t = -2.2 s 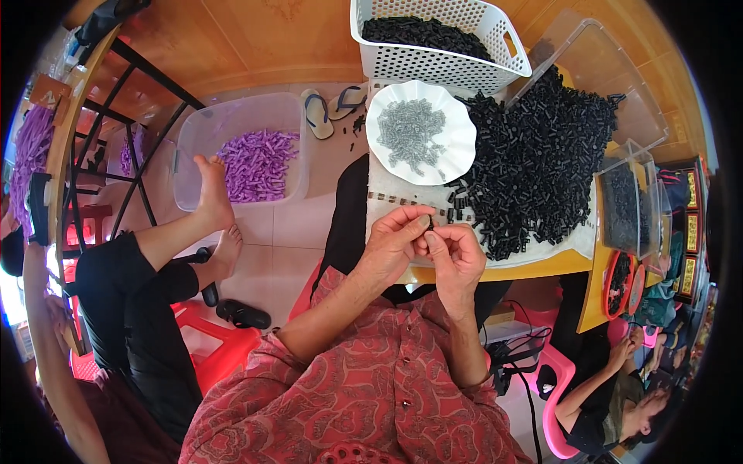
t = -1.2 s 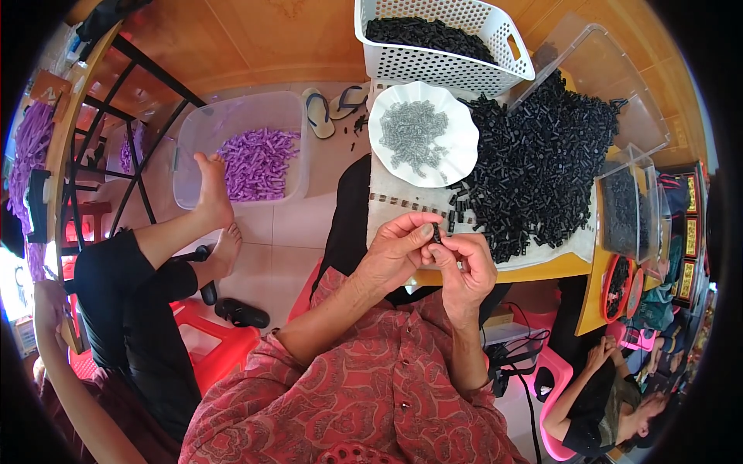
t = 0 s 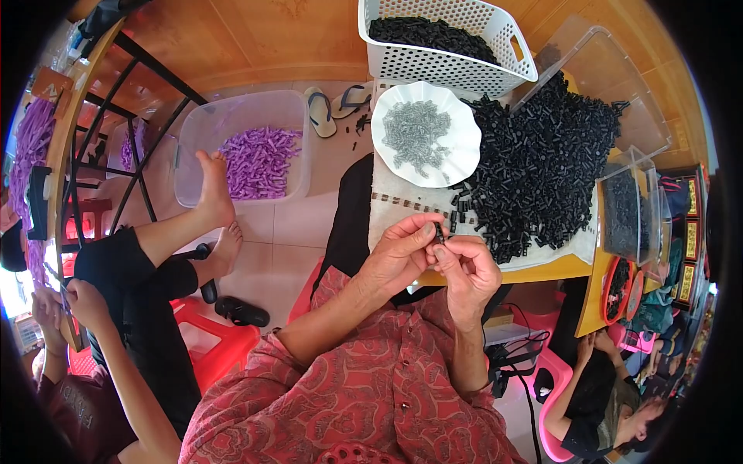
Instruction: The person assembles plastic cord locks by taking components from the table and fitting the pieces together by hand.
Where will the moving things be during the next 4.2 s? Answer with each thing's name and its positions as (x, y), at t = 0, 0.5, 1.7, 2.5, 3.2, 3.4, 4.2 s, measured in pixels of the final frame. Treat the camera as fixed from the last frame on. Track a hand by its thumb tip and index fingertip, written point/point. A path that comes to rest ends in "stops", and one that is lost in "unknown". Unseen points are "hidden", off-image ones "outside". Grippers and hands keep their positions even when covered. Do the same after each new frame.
black cord lock body: (438, 229) (440, 232) (425, 213) (422, 214) (422, 217) (429, 217) (432, 218)
left hand: (427, 228)/(439, 218) (430, 230)/(441, 219) (411, 214)/(424, 200) (410, 214)/(421, 200) (411, 214)/(418, 191) (421, 225)/(425, 186) (428, 238)/(433, 195)
right hand: (440, 251)/(447, 246) (438, 251)/(448, 247) (437, 236)/(443, 230) (429, 226)/(435, 222) (415, 230)/(430, 202) (421, 230)/(437, 209) (431, 227)/(445, 212)

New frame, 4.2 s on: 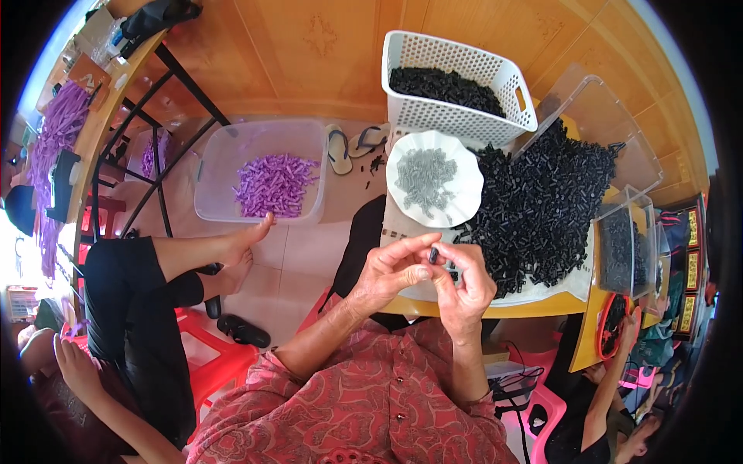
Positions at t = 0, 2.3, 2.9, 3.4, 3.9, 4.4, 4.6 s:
left hand: (429, 273)/(436, 235) (460, 377)/(456, 374) (304, 324)/(298, 317) (307, 318)/(296, 318) (310, 318)/(302, 320) (316, 317)/(307, 318) (318, 318)/(309, 318)
right hand: (431, 263)/(444, 251) (466, 294)/(471, 291) (468, 294)/(474, 290) (466, 295)/(471, 290) stops

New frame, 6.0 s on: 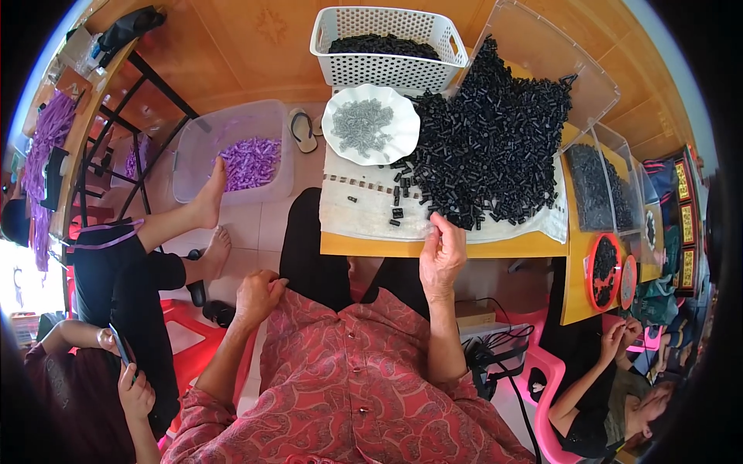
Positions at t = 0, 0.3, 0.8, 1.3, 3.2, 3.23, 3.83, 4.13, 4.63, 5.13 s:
black cord lock body: hidden hidden hidden hidden hidden hidden (427, 213) (389, 221) (372, 229) (363, 222)
left hand: (282, 281)/(275, 280) (284, 283)/(277, 281) (287, 287)/(279, 282) (300, 279)/(295, 272) (378, 244)/(376, 242) (378, 244)/(376, 241) (374, 234)/(378, 229) (368, 230)/(377, 208) (369, 235)/(377, 224) (352, 223)/(367, 213)
right hand: (438, 230)/(438, 217) (449, 228)/(454, 216) (441, 214)/(445, 193) (474, 228)/(477, 215) (446, 224)/(451, 219) (446, 224)/(451, 219) (427, 217)/(430, 216) (392, 227)/(392, 224) (380, 229)/(378, 231) (376, 229)/(375, 228)

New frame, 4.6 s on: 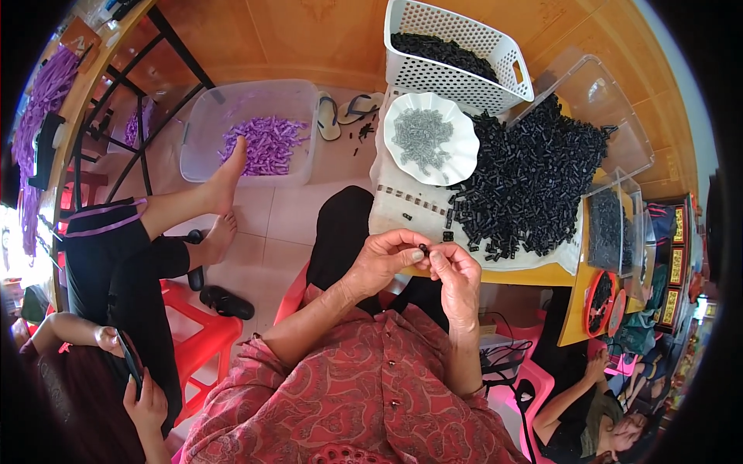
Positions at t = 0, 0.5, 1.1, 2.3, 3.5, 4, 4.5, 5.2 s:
black cord lock body: (424, 249) (416, 241) (418, 246) (413, 237) (407, 228) (409, 228) (414, 237) (422, 267)
left hand: (419, 254)/(428, 245) (405, 241)/(420, 232) (412, 246)/(422, 235) (404, 235)/(413, 231) (395, 224)/(408, 220) (401, 233)/(411, 217) (409, 243)/(417, 230) (415, 266)/(427, 259)
right hand: (434, 252)/(430, 252) (434, 253)/(430, 251) (425, 254)/(426, 242) (463, 174)/(453, 158) (471, 182)/(469, 180) (423, 236)/(423, 228) (422, 243)/(425, 236) (428, 277)/(433, 276)

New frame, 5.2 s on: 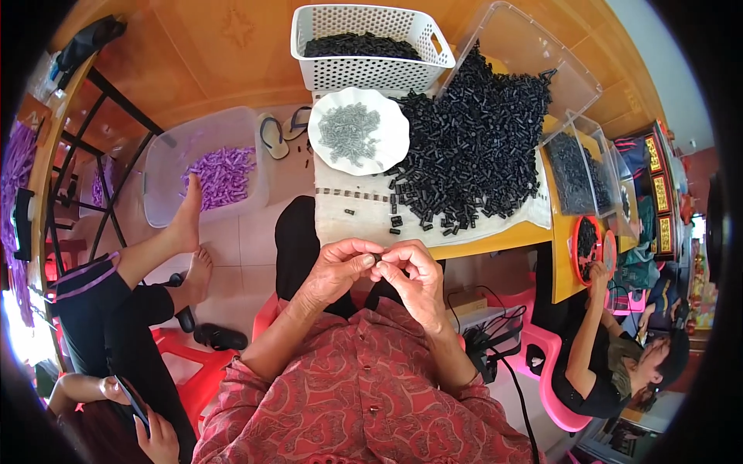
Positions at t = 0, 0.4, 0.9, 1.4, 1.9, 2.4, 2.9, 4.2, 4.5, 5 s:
black cord lock body: (376, 258) (370, 246) (372, 247) (370, 244) (367, 240) stops
black cord lock plunger: hidden hidden hidden (444, 219) (400, 245) (377, 248) (369, 244) stops
left hand: (368, 258)/(379, 249) (360, 246)/(370, 237) (362, 247)/(372, 237) (366, 247)/(370, 226) (358, 247)/(365, 227) (352, 241)/(360, 225) stops
right hand: (382, 266)/(386, 264) (420, 257)/(420, 249) (449, 226)/(447, 217) (450, 227)/(450, 221) (402, 251)/(405, 240) (382, 256)/(382, 244) (374, 251)/(375, 242) (372, 245)/(372, 240) (370, 248)/(374, 242) (368, 251)/(375, 249)

